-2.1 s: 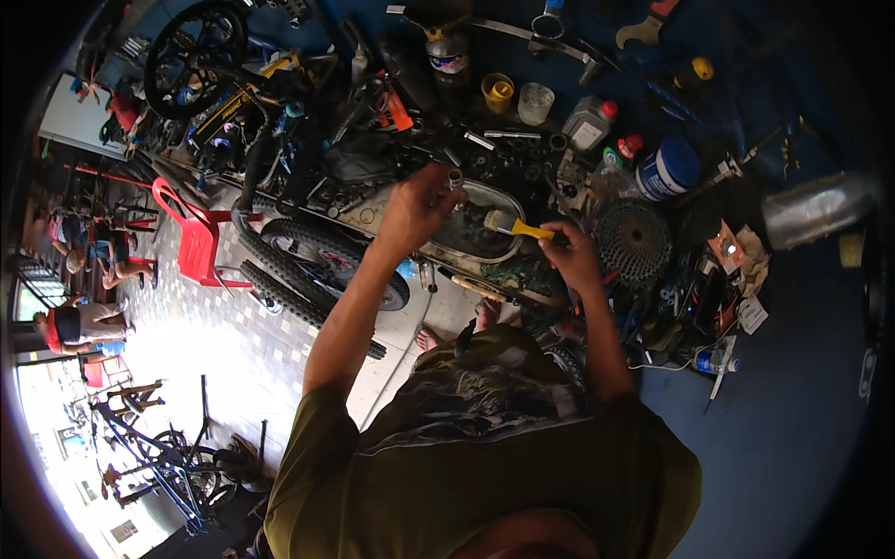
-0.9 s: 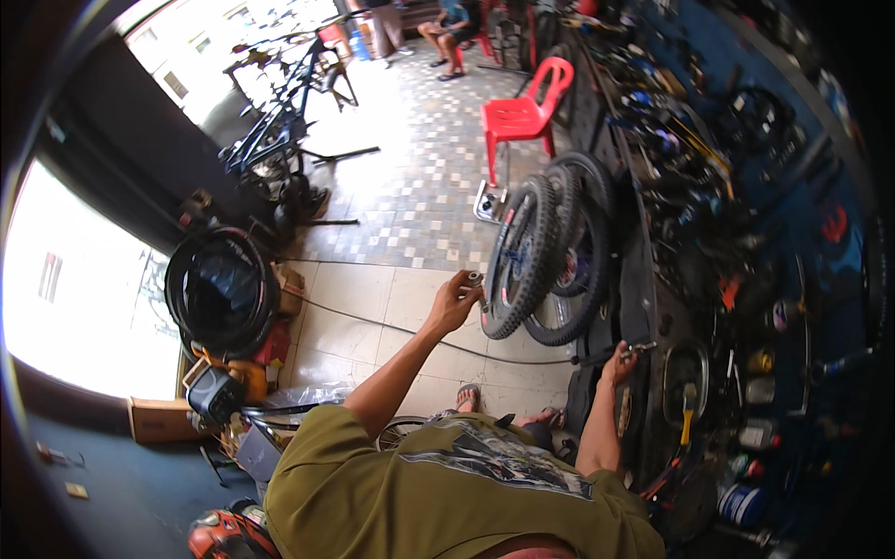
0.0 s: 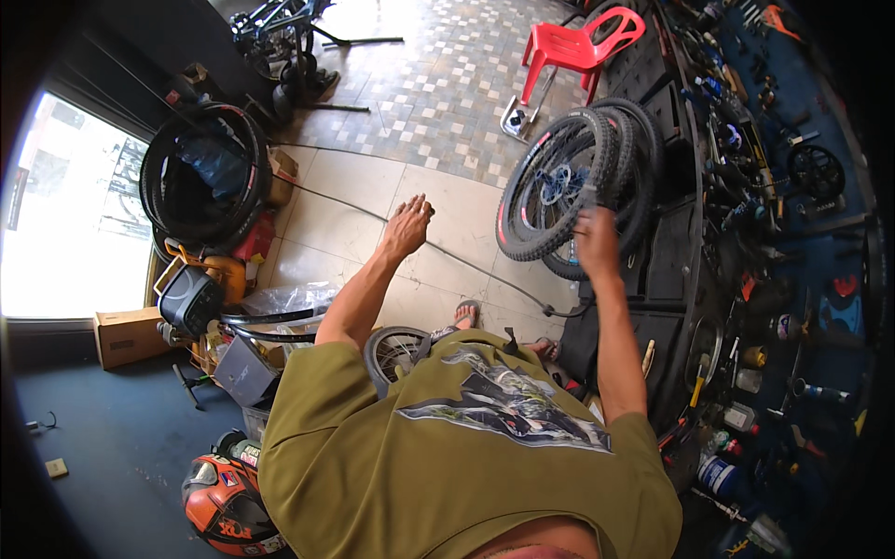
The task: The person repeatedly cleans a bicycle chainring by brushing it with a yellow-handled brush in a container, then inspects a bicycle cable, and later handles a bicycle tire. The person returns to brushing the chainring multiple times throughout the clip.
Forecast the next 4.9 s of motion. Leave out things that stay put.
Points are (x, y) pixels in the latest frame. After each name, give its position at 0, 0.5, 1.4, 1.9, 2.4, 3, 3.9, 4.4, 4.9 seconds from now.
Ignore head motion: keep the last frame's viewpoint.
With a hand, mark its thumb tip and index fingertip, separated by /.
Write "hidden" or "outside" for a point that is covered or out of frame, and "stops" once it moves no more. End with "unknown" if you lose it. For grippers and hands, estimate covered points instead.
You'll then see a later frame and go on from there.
silver metal hub axle: hidden hidden hidden (406, 220) (402, 204) (397, 208) (410, 211) (409, 196) (404, 205)
air blow gun with hose: (589, 200) (419, 233) (415, 230) (416, 217) (423, 207) (415, 226) (427, 197) stops
left hand: (425, 219)/(425, 207) (414, 236)/(412, 224) (420, 242)/(420, 230) (410, 220)/(407, 212) (396, 198)/(394, 192) (398, 197)/(393, 191) (417, 202)/(414, 196) (420, 200)/(415, 185) (406, 205)/(414, 194)
right hand: (581, 225)/(587, 215) (425, 243)/(442, 234) (422, 235)/(436, 230) (425, 227)/(440, 225) (431, 218)/(441, 216) (425, 232)/(438, 231) (432, 208)/(443, 205) (432, 199)/(446, 201) (429, 208)/(440, 204)

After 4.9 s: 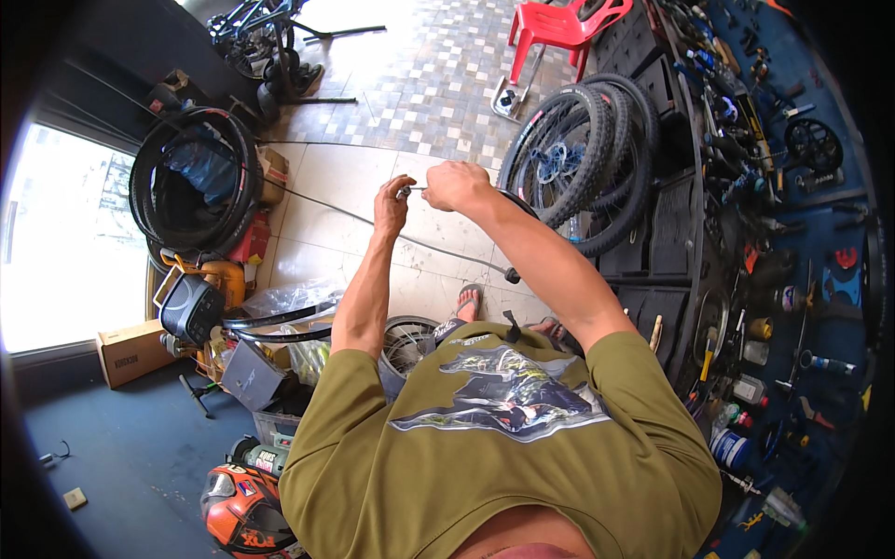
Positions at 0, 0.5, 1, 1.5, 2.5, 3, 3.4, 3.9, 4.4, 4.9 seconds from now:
silver metal hub axle: (403, 193) (400, 185) (405, 191) (416, 184) (637, 243) (738, 331) (726, 373) (720, 409) (721, 404) (718, 398)
air blow gun with hose: (425, 190) (426, 192) (430, 196) (452, 198) (658, 270) (656, 329) hidden hidden hidden (666, 293)
left hand: (405, 193)/(412, 181) (404, 185)/(402, 177) (391, 186)/(393, 186) (413, 179)/(406, 171) (634, 243)/(636, 229) (729, 331)/(738, 320) (714, 369)/(720, 359) (719, 368)/(725, 361) (721, 328)/(723, 325) (724, 301)/(724, 299)
right hand: (430, 194)/(440, 190) (432, 198)/(442, 196) (431, 209)/(443, 207) (451, 206)/(460, 204) (662, 276)/(656, 280) (669, 344)/(662, 350) (709, 381)/(713, 384) (705, 403)/(699, 406) (708, 401)/(702, 407) (701, 396)/(697, 407)

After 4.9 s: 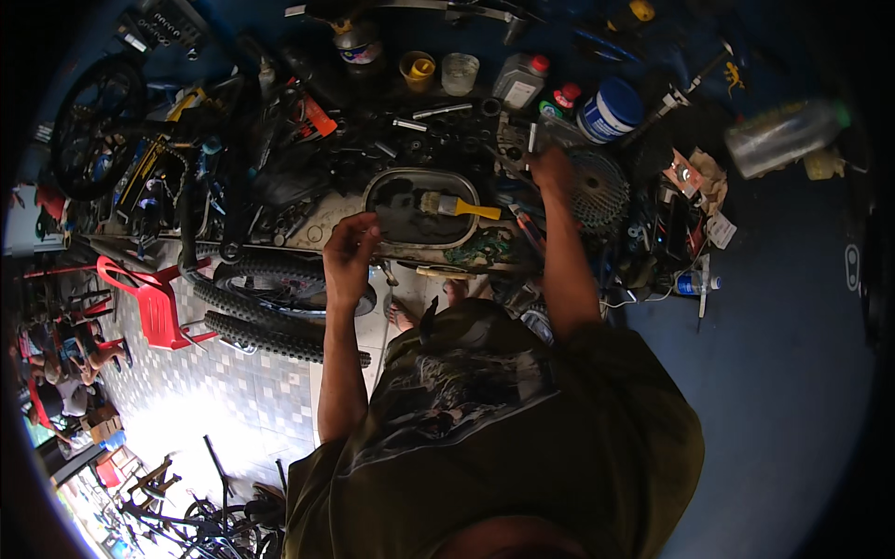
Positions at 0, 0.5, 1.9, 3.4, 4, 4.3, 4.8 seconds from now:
yellow-handled brush: (463, 207) (463, 207) (430, 193) (464, 196) (464, 190) (465, 193) (449, 202)
small black ring: (340, 230) (340, 230) (337, 237) (387, 200) (397, 202) stops
left hand: (374, 228)/(373, 216) (310, 231)/(307, 219) (342, 233)/(338, 217) (400, 199)/(391, 187) stops
right hand: (525, 155)/(540, 153) (503, 177)/(512, 174) (421, 204)/(428, 187) (441, 193)/(448, 195) (432, 186)/(441, 188) (437, 190)/(447, 193) (421, 199)/(427, 198)

